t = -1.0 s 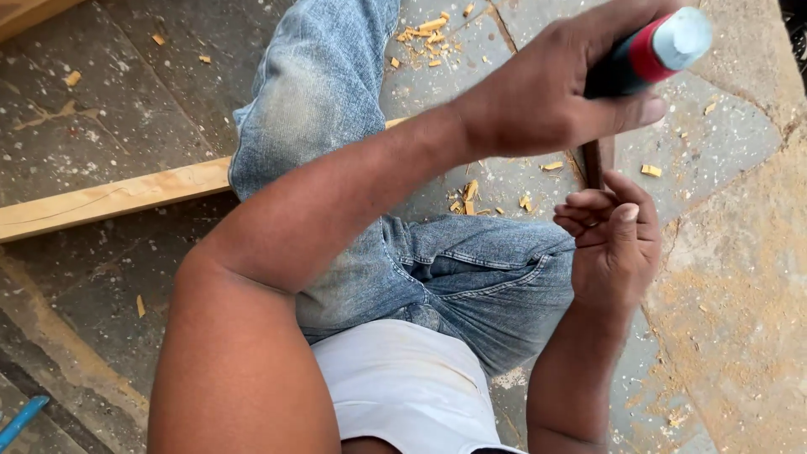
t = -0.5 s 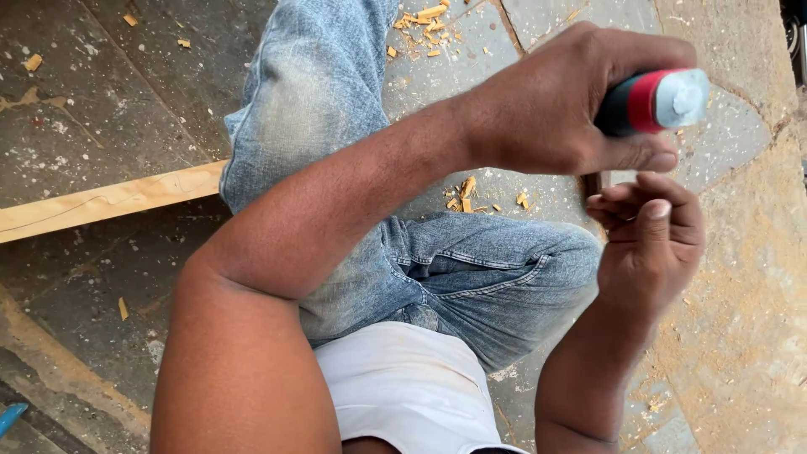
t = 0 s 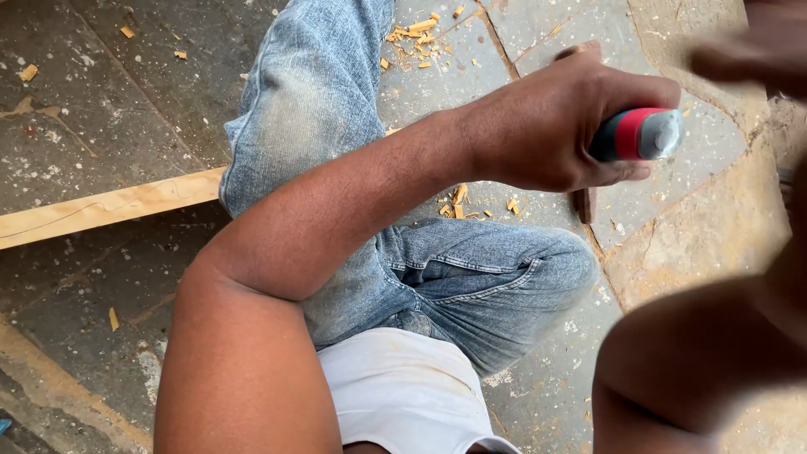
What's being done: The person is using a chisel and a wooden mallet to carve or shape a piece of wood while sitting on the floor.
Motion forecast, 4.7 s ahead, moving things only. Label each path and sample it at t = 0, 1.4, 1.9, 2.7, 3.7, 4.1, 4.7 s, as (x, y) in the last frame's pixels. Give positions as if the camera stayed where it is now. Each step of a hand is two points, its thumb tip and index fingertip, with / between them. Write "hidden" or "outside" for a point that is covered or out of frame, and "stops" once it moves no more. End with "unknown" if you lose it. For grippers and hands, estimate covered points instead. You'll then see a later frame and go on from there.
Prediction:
chisel with red and dark teal handle: (618, 136) hidden hidden (576, 138) hidden hidden hidden
left hand: (646, 179)/(638, 143) (559, 146)/(578, 140) (562, 146)/(579, 134) (594, 182)/(585, 154) (541, 156)/(567, 129) (549, 174)/(577, 138) (547, 167)/(564, 133)
right hand: (762, 45)/(717, 25) (524, 73)/(508, 65) (535, 75)/(514, 64) (634, 74)/(598, 36) (519, 85)/(501, 76) (521, 117)/(512, 102) (493, 91)/(481, 85)

